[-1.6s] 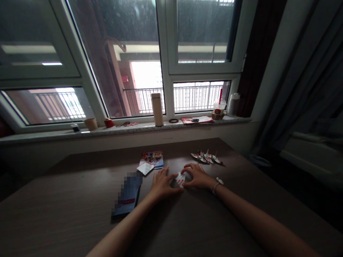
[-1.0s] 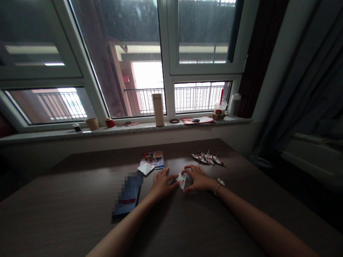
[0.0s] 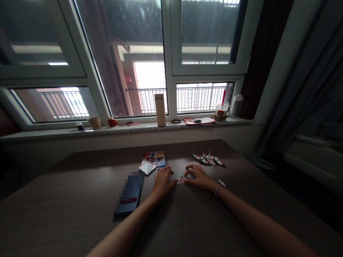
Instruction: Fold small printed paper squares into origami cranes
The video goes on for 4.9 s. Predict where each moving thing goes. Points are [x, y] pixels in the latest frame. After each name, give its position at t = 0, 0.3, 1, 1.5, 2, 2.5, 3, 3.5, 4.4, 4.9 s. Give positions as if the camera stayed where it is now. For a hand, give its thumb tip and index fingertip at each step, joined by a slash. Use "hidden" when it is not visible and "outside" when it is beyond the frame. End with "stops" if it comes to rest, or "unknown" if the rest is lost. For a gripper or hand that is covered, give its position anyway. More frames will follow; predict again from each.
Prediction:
partly folded printed origami paper: [180, 178] [179, 177] [182, 172] [181, 175] [180, 178] stops
right hand: [184, 181]/[184, 178] [185, 179]/[186, 177] [189, 174]/[187, 174] [186, 177]/[184, 178] [183, 180]/[181, 177] [182, 181]/[180, 174] [182, 181]/[181, 175] [184, 180]/[183, 175] [187, 181]/[186, 180] [187, 184]/[186, 179]

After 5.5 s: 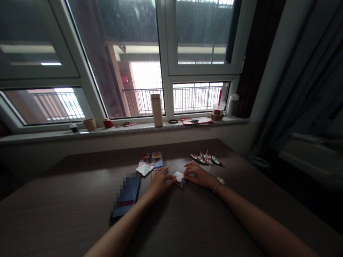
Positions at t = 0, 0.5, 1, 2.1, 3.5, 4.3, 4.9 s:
right hand: [184, 179]/[184, 180] [186, 179]/[183, 176] [184, 177]/[184, 177] [181, 175]/[180, 174] stops

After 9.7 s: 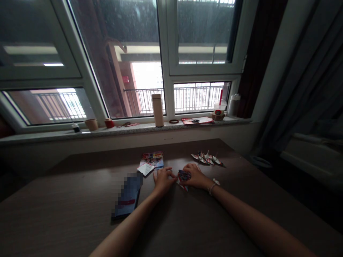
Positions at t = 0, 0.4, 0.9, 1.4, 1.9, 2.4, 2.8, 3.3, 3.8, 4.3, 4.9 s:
left hand: [176, 179]/[176, 179] [176, 178]/[175, 179] [177, 179]/[177, 180] [178, 180]/[178, 180] [177, 177]/[177, 178] [176, 176]/[176, 179] [176, 176]/[176, 178] [176, 175]/[176, 177] [176, 173]/[176, 173] [175, 173]/[176, 172] [175, 171]/[176, 170]
right hand: [180, 186]/[181, 176] [185, 191]/[181, 175] [181, 174]/[179, 171] [181, 172]/[180, 174] [183, 172]/[183, 173] [183, 175]/[182, 175] [183, 175]/[183, 175] [183, 177]/[182, 176] stops

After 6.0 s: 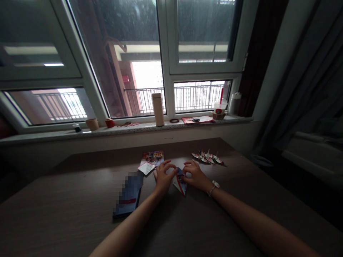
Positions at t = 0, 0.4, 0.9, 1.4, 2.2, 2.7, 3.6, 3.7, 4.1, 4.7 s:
left hand: [176, 169]/[176, 169] [176, 173]/[176, 171] [175, 177]/[176, 177] [176, 176]/[176, 176] [181, 183]/[179, 179] [182, 185]/[178, 179] [182, 185]/[179, 180] [182, 185]/[179, 180] [182, 185]/[178, 179] [178, 178]/[176, 171]
right hand: [182, 178]/[184, 177] [184, 174]/[186, 175] [188, 174]/[183, 171] [184, 176]/[182, 172] [182, 178]/[183, 174] [184, 176]/[184, 175] stops

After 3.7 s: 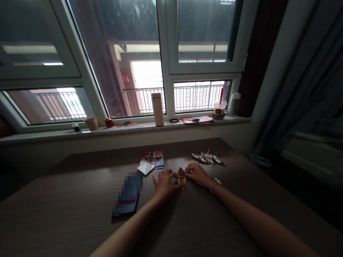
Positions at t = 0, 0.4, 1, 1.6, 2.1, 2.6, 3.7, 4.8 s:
left hand: [182, 185]/[178, 180] [181, 185]/[178, 179] [177, 178]/[175, 171] [174, 179]/[175, 178] [177, 177]/[177, 176] [179, 175]/[179, 174] [178, 180]/[177, 176] [183, 192]/[178, 174]
right hand: [184, 175]/[185, 176] [185, 175]/[186, 176] [185, 176]/[185, 176] [185, 177]/[186, 178] [182, 174]/[183, 174] [181, 175]/[183, 174] [183, 178]/[183, 176] [182, 184]/[183, 175]

